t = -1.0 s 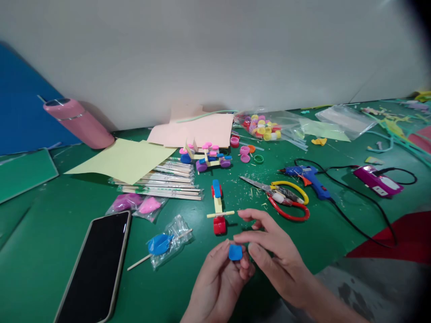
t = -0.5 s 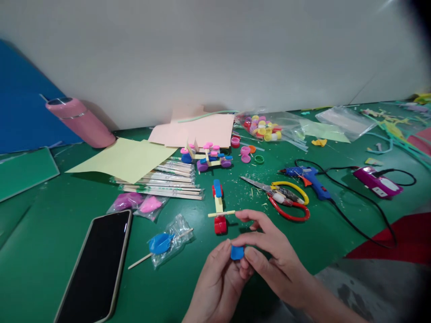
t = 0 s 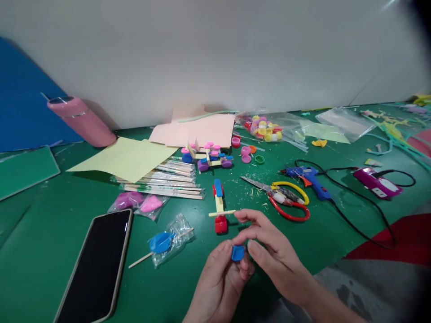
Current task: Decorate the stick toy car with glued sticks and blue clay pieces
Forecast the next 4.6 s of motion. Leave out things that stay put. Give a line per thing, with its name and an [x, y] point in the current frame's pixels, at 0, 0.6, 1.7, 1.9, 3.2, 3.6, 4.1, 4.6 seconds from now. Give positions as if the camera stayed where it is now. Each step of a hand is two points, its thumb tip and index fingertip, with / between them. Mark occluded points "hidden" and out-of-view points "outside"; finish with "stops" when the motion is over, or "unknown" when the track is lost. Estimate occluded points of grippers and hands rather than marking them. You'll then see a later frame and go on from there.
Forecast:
small blue clay piece: [238, 253] [237, 254] [234, 248] [235, 248] [239, 244] [245, 238] [249, 243] [246, 241]
left hand: [233, 239]/[241, 246] [234, 240]/[243, 248] [229, 238]/[238, 248] [233, 239]/[238, 244] [246, 243]/[239, 231] [249, 244]/[245, 229] [252, 250]/[247, 230] [248, 250]/[246, 234]
right hand: [248, 244]/[233, 247] [246, 244]/[236, 247] [248, 238]/[238, 236] [243, 246]/[237, 241] [244, 245]/[237, 238] [248, 234]/[243, 234] [249, 237]/[247, 244] [250, 231]/[240, 230]

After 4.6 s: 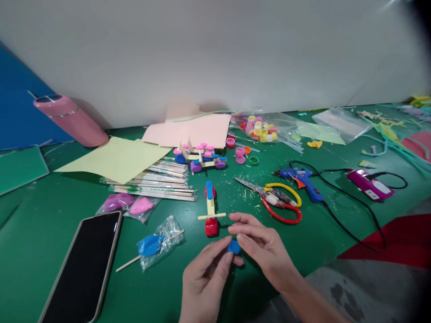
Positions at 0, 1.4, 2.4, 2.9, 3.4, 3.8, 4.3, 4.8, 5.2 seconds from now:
small blue clay piece: [234, 247] [229, 260] [225, 269] [225, 261] [225, 260] [230, 266] [229, 262] [223, 261] [225, 266]
left hand: [235, 256]/[233, 239] [229, 267]/[233, 252] [219, 268]/[224, 258] [222, 259]/[229, 255] [221, 257]/[229, 256] [228, 259]/[237, 267] [230, 261]/[238, 270] [221, 262]/[231, 265] [218, 269]/[230, 267]
right hand: [238, 236]/[229, 235] [232, 254]/[236, 267] [232, 281]/[222, 273] [235, 271]/[224, 269] [234, 273]/[224, 263] [236, 260]/[226, 255] [233, 254]/[227, 257] [232, 271]/[220, 249] [227, 274]/[217, 258]

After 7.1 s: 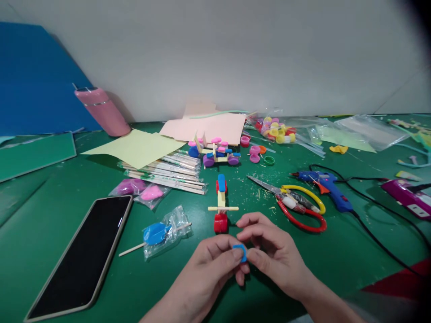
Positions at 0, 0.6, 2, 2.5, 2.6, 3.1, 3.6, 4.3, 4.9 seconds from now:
small blue clay piece: [240, 252] [243, 259] [235, 256] [238, 256] [238, 256] [241, 261] [244, 265] [241, 252] [234, 248]
left hand: [246, 248]/[250, 259] [251, 258]/[256, 265] [243, 254]/[247, 254] [246, 257]/[248, 261] [247, 258]/[249, 262] [249, 262]/[253, 269] [250, 267]/[255, 272] [242, 252]/[247, 257] [229, 241]/[238, 242]
right hand: [249, 255]/[240, 243] [249, 249]/[237, 242] [241, 268]/[232, 247] [245, 259]/[234, 241] [245, 260]/[234, 241] [245, 258]/[234, 240] [248, 254]/[234, 242] [239, 264]/[232, 246] [237, 267]/[233, 233]

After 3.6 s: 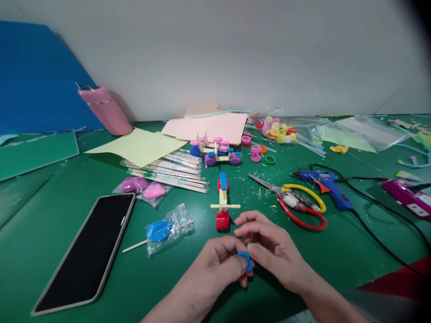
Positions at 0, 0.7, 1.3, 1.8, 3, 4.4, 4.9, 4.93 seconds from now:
small blue clay piece: [246, 260] [243, 248] [236, 244] [228, 237] stops
left hand: [252, 262]/[257, 267] [244, 247]/[249, 253] [232, 237]/[240, 238] [226, 228]/[236, 223] [222, 228]/[232, 224] [220, 227]/[231, 224] [221, 230]/[235, 234] [222, 230]/[235, 234]
right hand: [250, 249]/[237, 238] [241, 260]/[235, 241] [240, 262]/[236, 229] [235, 247]/[226, 243] [237, 243]/[224, 232] [237, 254]/[220, 232] [247, 235]/[234, 222] [247, 235]/[234, 223]

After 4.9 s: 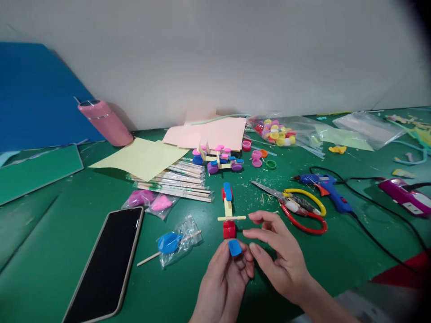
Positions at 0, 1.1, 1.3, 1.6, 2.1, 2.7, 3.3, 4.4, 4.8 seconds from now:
small blue clay piece: [235, 248] [244, 256] [247, 254] [245, 255] [247, 253] [246, 257] [246, 259] [244, 253] [244, 250]
left hand: [230, 241]/[243, 246] [238, 249]/[246, 250] [241, 250]/[250, 251] [243, 250]/[251, 256] [246, 254]/[255, 246] [244, 255]/[254, 249] [244, 255]/[252, 249] [247, 251]/[251, 254] [244, 246]/[248, 250]
right hand: [254, 246]/[243, 236] [248, 266]/[241, 250] [249, 262]/[243, 247] [255, 260]/[247, 243] [255, 249]/[247, 248] [254, 256]/[246, 252] [252, 255]/[246, 252] [247, 261]/[240, 247] [248, 262]/[241, 244]

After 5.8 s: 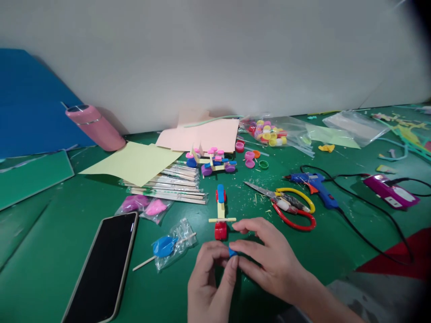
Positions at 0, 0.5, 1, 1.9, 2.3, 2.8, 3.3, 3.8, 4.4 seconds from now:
small blue clay piece: [233, 252] [226, 251] [222, 251] [242, 253] [242, 260] [240, 261] [236, 262] [237, 264] [234, 266]
left hand: [238, 257]/[234, 258] [230, 257]/[230, 260] [226, 262]/[226, 261] [237, 268]/[235, 250] [242, 268]/[245, 256] [241, 270]/[241, 252] [234, 259]/[235, 249] [235, 261]/[234, 255] [233, 257]/[236, 264]
right hand: [239, 257]/[230, 249] [241, 270]/[228, 245] [236, 263]/[225, 240] [242, 242]/[232, 241] [242, 248]/[232, 234] [243, 261]/[233, 252] [245, 265]/[231, 255] [244, 262]/[234, 260] [242, 263]/[235, 264]

